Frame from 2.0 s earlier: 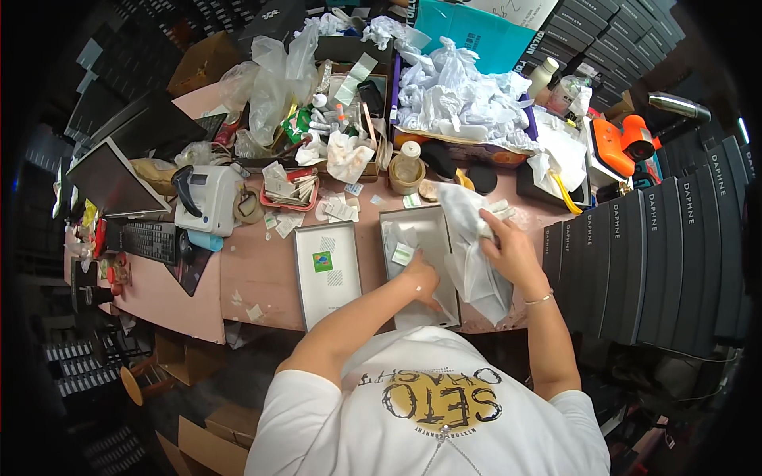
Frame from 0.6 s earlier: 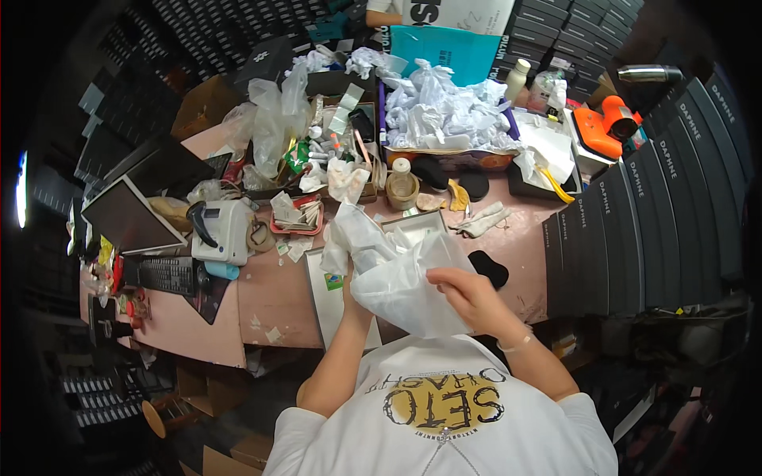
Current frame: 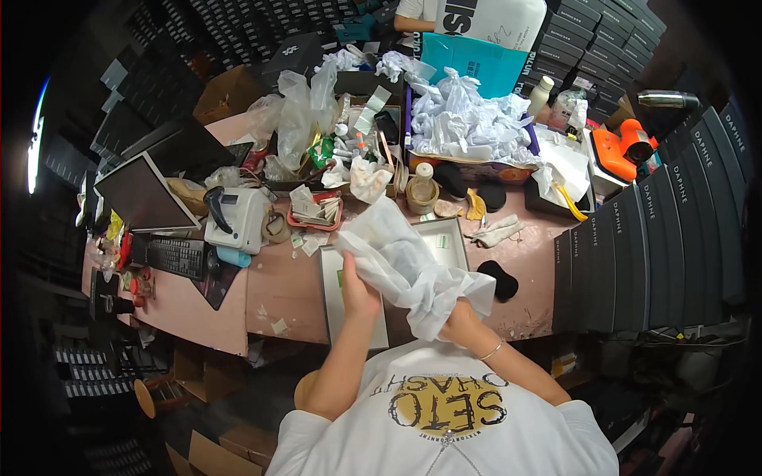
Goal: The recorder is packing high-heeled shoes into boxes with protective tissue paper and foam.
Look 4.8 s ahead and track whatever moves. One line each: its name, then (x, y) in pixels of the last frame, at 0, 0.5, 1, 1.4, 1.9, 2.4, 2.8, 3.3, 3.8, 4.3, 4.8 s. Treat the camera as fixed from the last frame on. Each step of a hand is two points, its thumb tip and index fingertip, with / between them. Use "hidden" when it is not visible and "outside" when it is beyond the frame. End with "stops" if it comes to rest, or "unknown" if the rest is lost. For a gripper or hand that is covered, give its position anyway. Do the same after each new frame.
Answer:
black pointed high-heeled shoe: hidden (493, 267) (423, 284) (410, 269) (399, 274) (416, 289) (434, 333) (462, 335) (468, 330) (470, 335) (475, 343)
white translucent shoe bag: (407, 268) (388, 253) (398, 222) stops
crumpled white paper wad: hidden hidden (423, 282) (409, 286) (424, 278) (435, 272) (444, 268) stops
small pink thread snips: hidden hidden hidden hidden hidden (486, 219) (486, 219) (486, 219) (486, 219) (503, 219) (487, 303)
left hand: (343, 252)/(360, 239) (397, 273)/(388, 274) (406, 301)/(418, 293) (392, 287)/(417, 290) (400, 314)/(406, 291) (404, 325)/(416, 298) (403, 337)/(410, 319) (427, 326)/(434, 317) (428, 324)/(434, 320) (433, 322)/(436, 325) (447, 327)/(450, 331)
right hand: (424, 321)/(421, 296) (511, 303)/(506, 274) (462, 294)/(440, 281) (416, 324)/(414, 317) (433, 278)/(432, 262) (428, 268)/(429, 238) (465, 314)/(467, 308) (485, 225)/(489, 218) (493, 240)/(498, 236) (494, 234)/(493, 235) (492, 315)/(487, 304)

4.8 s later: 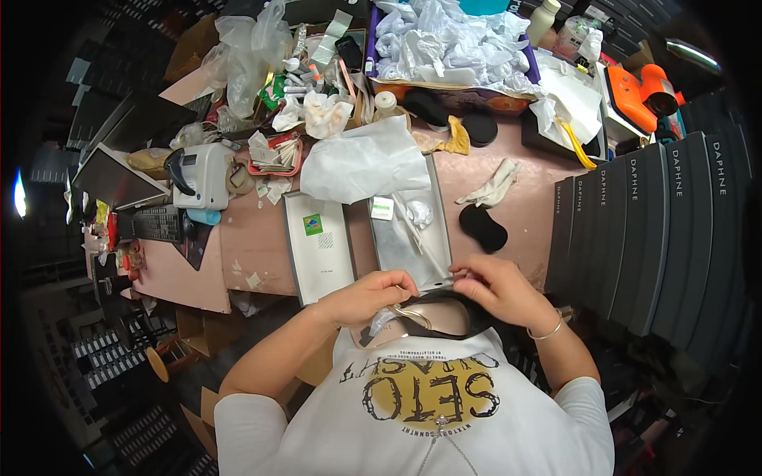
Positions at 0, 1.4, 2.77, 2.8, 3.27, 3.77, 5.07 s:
black pointed high-heeled shoe: (438, 318) (450, 326) (473, 319) (468, 314) (378, 224) (376, 229) (395, 232)
small pink thread snips: (441, 286) (453, 301) (503, 269) (505, 255) (452, 167) stops
left hand: (409, 294)/(412, 298) (435, 298)/(439, 303) (449, 314)/(463, 296) (444, 312)/(460, 290) (382, 272)/(354, 232) (358, 199)/(383, 196) (378, 256)/(389, 244)
right hand: (459, 288)/(455, 272) (458, 317)/(464, 301) (508, 282)/(515, 267) (510, 270)/(516, 255) (410, 229)/(405, 211) (372, 281)/(376, 227) (417, 214)/(417, 209)

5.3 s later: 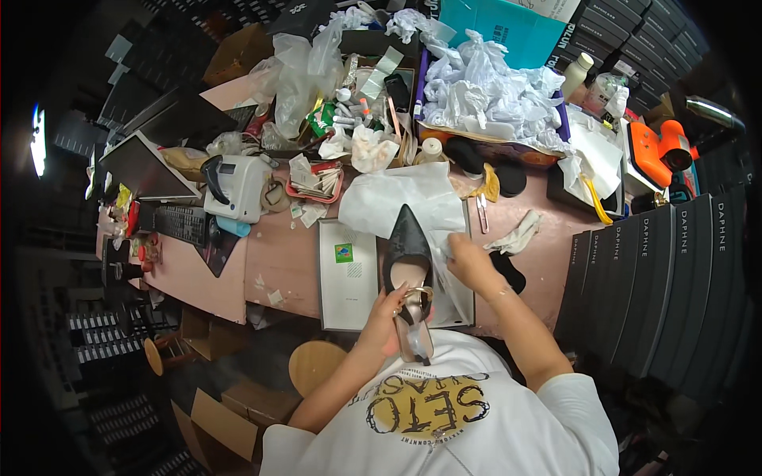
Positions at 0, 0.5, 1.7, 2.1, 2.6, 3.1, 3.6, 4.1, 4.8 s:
black pointed high-heeled shoe: (408, 268) (419, 269) (384, 259) (391, 266) (404, 283) (396, 289) (388, 292) (347, 242) (333, 241)
white translucent shoe bag: (435, 291) (435, 291) (435, 291) (435, 291) (435, 291) (435, 291) (435, 291) (422, 284) (423, 280)
crumpled white paper wad: (446, 246) hidden hidden hidden hidden hidden hidden (346, 233) hidden
left hand: (405, 291)/(412, 282) (423, 306)/(419, 270) (382, 255)/(420, 241) (347, 254)/(376, 247) (357, 301)/(374, 301) (353, 301)/(367, 301) (370, 295)/(384, 291) (338, 254)/(328, 243) (433, 320)/(423, 287)
right hand: (452, 255)/(452, 243) (428, 278)/(425, 259) (412, 339)/(406, 327) (476, 248)/(456, 249) (464, 269)/(450, 274) (458, 277)/(447, 282) (405, 321)/(401, 316) (424, 303)/(431, 274) (440, 277)/(432, 284)

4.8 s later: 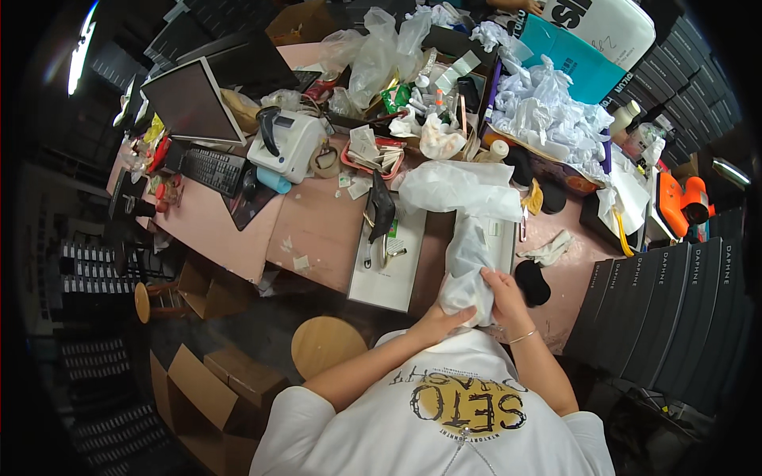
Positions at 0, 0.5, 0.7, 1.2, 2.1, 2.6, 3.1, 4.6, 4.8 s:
black pointed high-heeled shoe: hidden hidden hidden (503, 315) (498, 303) (497, 280) (498, 277) (443, 258) (446, 255)
white translucent shoe bag: (468, 269) (468, 280) (474, 247) (462, 310) (529, 241) (524, 232) stops
left hand: (471, 309)/(462, 278) (440, 293)/(447, 296) (424, 263)/(427, 251) (416, 265)/(432, 283) (480, 244)/(478, 227) (432, 266)/(449, 264) (458, 280)/(462, 230) (431, 253)/(456, 253) (426, 228)/(450, 243)
right hand: (482, 271)/(472, 276) (478, 294)/(481, 279) (450, 310)/(450, 297) (495, 331)/(496, 300) (523, 320)/(525, 289) (524, 296)/(536, 269) (532, 285)/(535, 259) (426, 248)/(433, 256) (427, 259)/(434, 268)

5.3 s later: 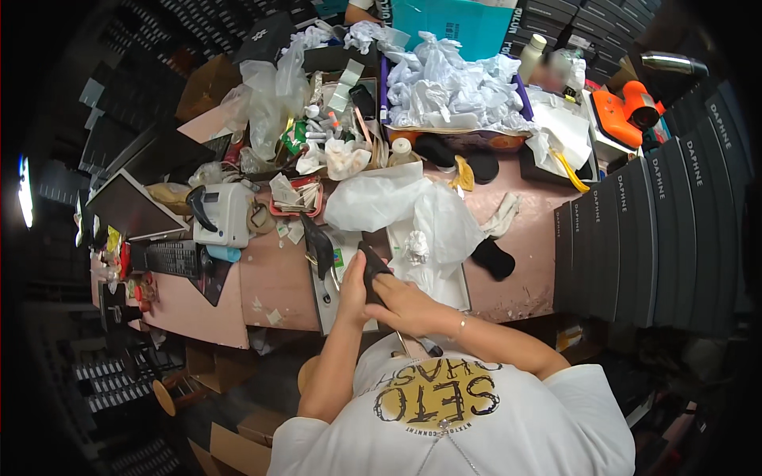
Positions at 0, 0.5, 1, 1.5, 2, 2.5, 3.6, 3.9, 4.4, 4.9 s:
black pointed high-heeled shoe: (380, 286) (380, 285) (393, 275) (398, 262) (408, 270) (402, 257) (332, 221) (316, 217) (378, 228) (389, 219)
crumpled white paper wad: (416, 246) (416, 246) (417, 241) (413, 258) (409, 279) (394, 244) hidden hidden hidden hidden
black peanut-shaped sponge: (493, 258) (493, 258) (493, 258) (493, 258) (493, 258) (488, 262) (370, 292) (405, 290) (418, 291) (379, 273)
left hand: (358, 252)/(373, 252) (379, 293)/(383, 281) (392, 298)/(428, 295) (406, 299)/(417, 289) (405, 301)/(430, 297) (397, 277)/(414, 278) (339, 239)/(358, 208) (328, 236)/(346, 209) (357, 261)/(379, 258) (358, 252)/(389, 246)
right hand: (368, 315)/(380, 297) (429, 249)/(433, 231) (415, 255)/(423, 232) (412, 284)/(407, 268) (412, 283)/(413, 227) (474, 248)/(481, 227) (392, 304)/(374, 283) (404, 296)/(399, 267) (421, 293)/(413, 267) (402, 287)/(385, 265)

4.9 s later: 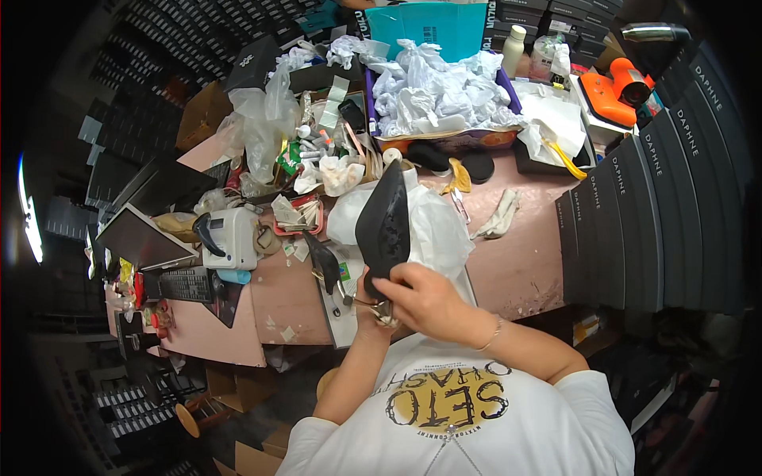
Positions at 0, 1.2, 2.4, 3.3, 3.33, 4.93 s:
black pointed high-heeled shoe: (385, 232) (542, 255) (481, 343) (487, 416) (489, 417) (494, 365)
white translucent shoe bag: (437, 236) (437, 236) (437, 236) (528, 363) (531, 366) (441, 309)
black peanut-shaped sponge: (377, 286) (511, 219) stops
left hand: (357, 267)/(388, 258) (466, 232)/(460, 202) (471, 347)/(477, 335) (477, 396)/(508, 392) (478, 396)/(509, 394) (448, 363)/(471, 341)
right hand: (400, 297)/(380, 278) (524, 292)/(523, 284) (495, 384)/(509, 358) (557, 454)/(539, 445) (556, 455)/(540, 445) (512, 375)/(493, 359)

